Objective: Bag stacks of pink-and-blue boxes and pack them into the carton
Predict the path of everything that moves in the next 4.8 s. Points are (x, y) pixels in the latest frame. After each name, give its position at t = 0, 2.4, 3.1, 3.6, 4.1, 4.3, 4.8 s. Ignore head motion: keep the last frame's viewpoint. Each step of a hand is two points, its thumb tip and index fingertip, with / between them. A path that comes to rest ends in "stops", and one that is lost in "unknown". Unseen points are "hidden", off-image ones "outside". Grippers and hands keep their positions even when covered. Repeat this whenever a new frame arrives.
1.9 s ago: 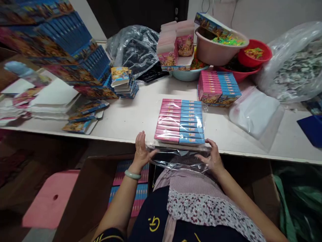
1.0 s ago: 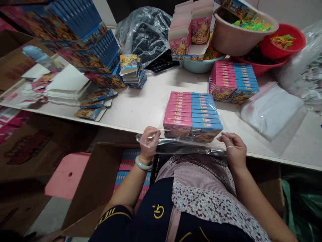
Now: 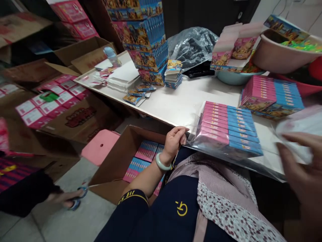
clear plastic bag: (226, 151) (223, 146) (221, 147) (219, 147) (221, 150) (220, 150) (218, 146)
left hand: (185, 129)/(187, 132) (184, 141)/(188, 137) unknown

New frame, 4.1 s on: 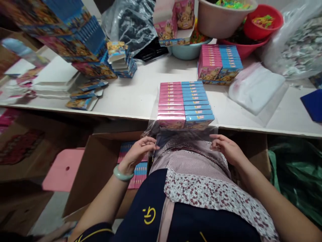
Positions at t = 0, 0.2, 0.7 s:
left hand: (152, 145)/(155, 142) (158, 147)/(158, 146) (157, 137)/(155, 135)
right hand: (215, 138)/(211, 137) (206, 140)/(208, 139) (208, 139)/(214, 140)

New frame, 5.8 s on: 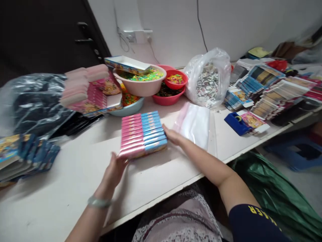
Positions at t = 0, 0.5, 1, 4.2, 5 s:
tray of pink-and-blue boxes: (143, 134) (134, 182) stops
clear plastic bag: hidden (192, 125) (225, 127) (134, 147) (131, 151)

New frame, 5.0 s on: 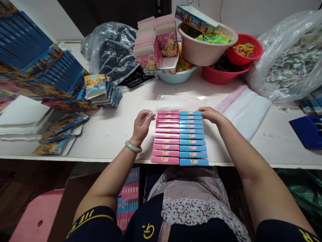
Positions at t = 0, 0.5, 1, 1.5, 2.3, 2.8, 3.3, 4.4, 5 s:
clear plastic bag: (179, 110) (181, 136) (181, 166) (178, 164) (187, 173) (189, 205) (179, 214) (188, 195) (190, 198)
left hand: (154, 115)/(153, 115) (145, 152)/(148, 152) (146, 183)/(138, 176) (148, 159)/(152, 160) (153, 174)/(149, 173) (134, 225)/(133, 216) (127, 205)/(136, 197) (127, 211)/(134, 199) (126, 227)/(132, 218)
right hand: (193, 113)/(196, 115) (212, 150)/(212, 150) (212, 189)/(229, 182) (209, 162)/(205, 162) (209, 175)/(212, 168) (242, 220)/(243, 215) (178, 226)/(168, 222) unknown

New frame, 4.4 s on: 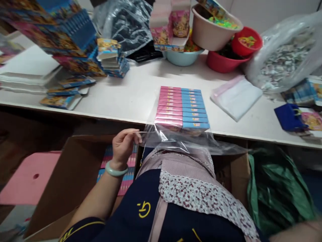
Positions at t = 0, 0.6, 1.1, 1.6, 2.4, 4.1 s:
tray of pink-and-blue boxes: (182, 109) (182, 109) (182, 109) (182, 109) (178, 89) (125, 128)
clear plastic bag: (183, 133) (185, 133) (181, 143) (181, 133) (181, 90) (119, 132)
left hand: (134, 135)/(138, 131) (131, 146)/(136, 145) (144, 161)/(147, 156) (153, 142)/(149, 141) (148, 96)/(145, 100) (83, 151)/(94, 143)

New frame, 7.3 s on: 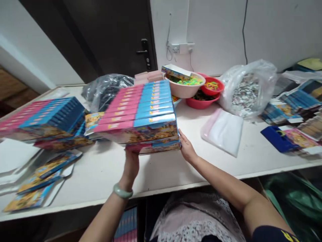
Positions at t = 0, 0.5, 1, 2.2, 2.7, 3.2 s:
tray of pink-and-blue boxes: (138, 112) (183, 109) (198, 103) (160, 158) (165, 158) (165, 158)
tray of pink-and-blue boxes: (152, 143) (189, 128) (209, 115) stops
clear plastic bag: (222, 130) (222, 130) (222, 130) (222, 130) (226, 128) (243, 132)
right hand: (179, 138)/(177, 130) (200, 129)/(198, 128) (226, 106)/(220, 105) unknown

